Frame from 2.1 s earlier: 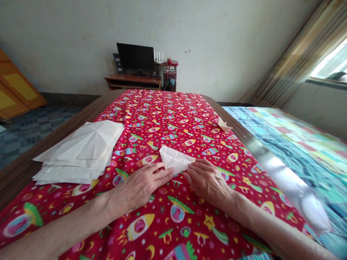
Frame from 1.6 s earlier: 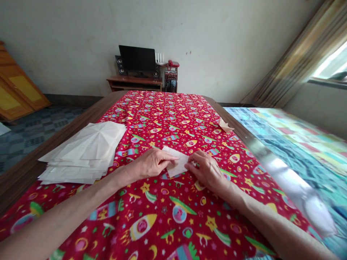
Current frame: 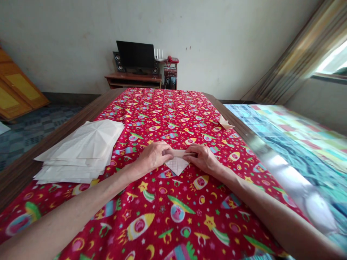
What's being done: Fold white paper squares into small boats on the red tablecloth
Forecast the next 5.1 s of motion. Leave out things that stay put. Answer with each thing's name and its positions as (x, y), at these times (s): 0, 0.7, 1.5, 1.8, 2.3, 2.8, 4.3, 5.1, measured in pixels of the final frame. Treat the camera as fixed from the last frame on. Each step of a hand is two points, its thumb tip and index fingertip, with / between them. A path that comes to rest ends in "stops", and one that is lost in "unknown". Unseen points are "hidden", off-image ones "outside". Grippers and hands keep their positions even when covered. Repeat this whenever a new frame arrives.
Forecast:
folded white paper: (177, 161) (178, 160) (181, 158) (178, 155) (178, 160) (177, 160) (178, 159) (177, 149)
left hand: (172, 156)/(170, 156) (168, 161)/(171, 162) (181, 175)/(186, 160) (181, 175)/(186, 160) (172, 175)/(176, 161) (160, 175)/(165, 161) (169, 159)/(164, 152) (167, 147)/(170, 135)
right hand: (186, 157)/(186, 156) (189, 160)/(185, 160) (191, 164)/(186, 162) (181, 176)/(177, 158) (189, 176)/(184, 162) (192, 173)/(186, 162) (189, 159)/(189, 147) (189, 148)/(193, 152)

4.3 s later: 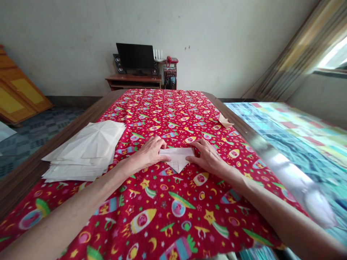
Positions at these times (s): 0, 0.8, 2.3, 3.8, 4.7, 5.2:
folded white paper: (177, 157) (176, 147) (174, 151) (177, 150) (175, 149) (174, 151)
left hand: (169, 158)/(164, 151) (166, 146)/(170, 135) (163, 151)/(157, 158) (167, 160)/(182, 155) (159, 162)/(176, 155) (151, 162)/(168, 155)
right hand: (188, 157)/(188, 146) (188, 146)/(192, 150) (188, 151)/(191, 155) (189, 151)/(191, 155) (184, 171)/(178, 154) (192, 169)/(184, 154)

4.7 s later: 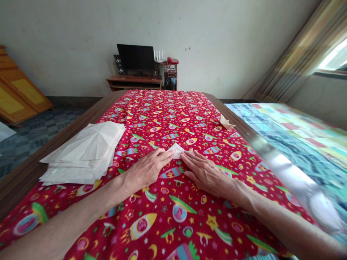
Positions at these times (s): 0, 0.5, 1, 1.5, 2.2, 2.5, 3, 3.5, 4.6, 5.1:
folded white paper: (176, 151) (175, 153) (175, 152) (173, 153) (172, 151) (171, 150) (172, 141) (177, 144) (175, 151) (176, 152)
left hand: (160, 164)/(177, 157) (151, 164)/(169, 157) (150, 164)/(166, 158) (151, 163)/(165, 157) (152, 160)/(165, 155) (155, 155)/(160, 141) (175, 144)/(177, 140) (172, 145)/(177, 140) (169, 150)/(173, 149) (170, 155)/(174, 154)
right hand: (185, 173)/(180, 156) (193, 171)/(185, 156) (199, 171)/(190, 159) (180, 160)/(179, 159) (179, 157)/(179, 157) (181, 152)/(180, 154) (181, 145)/(181, 149) (181, 143)/(181, 143) (183, 150)/(182, 151) (183, 151)/(181, 150)

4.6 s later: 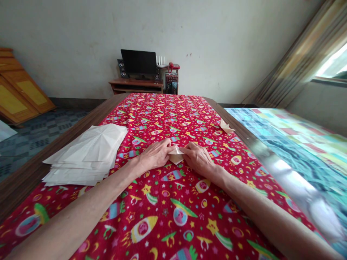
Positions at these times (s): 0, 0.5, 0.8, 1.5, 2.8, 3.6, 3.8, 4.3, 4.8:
left hand: (170, 154)/(174, 152) (171, 158)/(175, 157) (170, 157)/(175, 157) (169, 154)/(168, 157) (169, 152)/(164, 155) (171, 152)/(176, 144) (176, 164)/(181, 153) stops
right hand: (183, 153)/(182, 154) (184, 154)/(182, 154) (184, 155)/(182, 153) (183, 158)/(184, 161) (182, 152)/(186, 154) (182, 152)/(187, 154) (182, 152)/(186, 155) (192, 153)/(185, 151) (193, 162)/(188, 162)

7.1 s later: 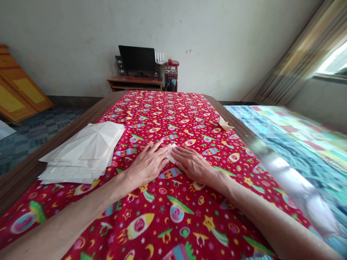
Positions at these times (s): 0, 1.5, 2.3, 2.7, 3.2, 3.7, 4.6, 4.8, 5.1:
folded white paper: (171, 155) (181, 152) (173, 158) (172, 157) (172, 157) (171, 156) (170, 154) stops
left hand: (167, 161)/(174, 150) (177, 150)/(176, 140) (168, 155)/(172, 156) (156, 167)/(176, 165) (165, 163)/(170, 160) (167, 165)/(171, 161) (166, 161)/(167, 163) (164, 156)/(164, 160) (162, 154)/(160, 159)
right hand: (176, 164)/(168, 155) (186, 145)/(185, 146) (180, 155)/(177, 158) (180, 156)/(177, 159) (180, 163)/(176, 161) (177, 164)/(173, 160) (179, 158)/(175, 161) (177, 153)/(176, 156) (175, 151)/(177, 154)

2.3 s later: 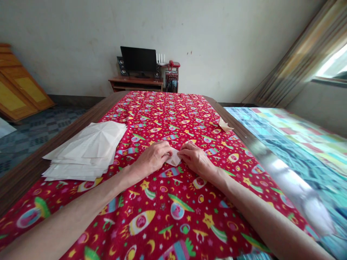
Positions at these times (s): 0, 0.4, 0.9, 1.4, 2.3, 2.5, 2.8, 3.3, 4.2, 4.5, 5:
left hand: (169, 155)/(172, 155) (156, 166)/(176, 165) (166, 162)/(170, 159) (168, 164)/(172, 161) (167, 160)/(168, 162) (165, 155)/(164, 160) (163, 154)/(161, 159) (161, 155)/(159, 159) (157, 164)/(174, 155) (155, 165)/(174, 154) (145, 168)/(164, 160)
right hand: (181, 155)/(178, 158) (181, 156)/(178, 158) (180, 162)/(176, 161) (178, 164)/(174, 159) (179, 158)/(175, 160) (177, 153)/(177, 156) (176, 151)/(177, 153) (174, 151)/(178, 153) (175, 153)/(174, 154) (184, 165)/(170, 157) (185, 163)/(173, 158)

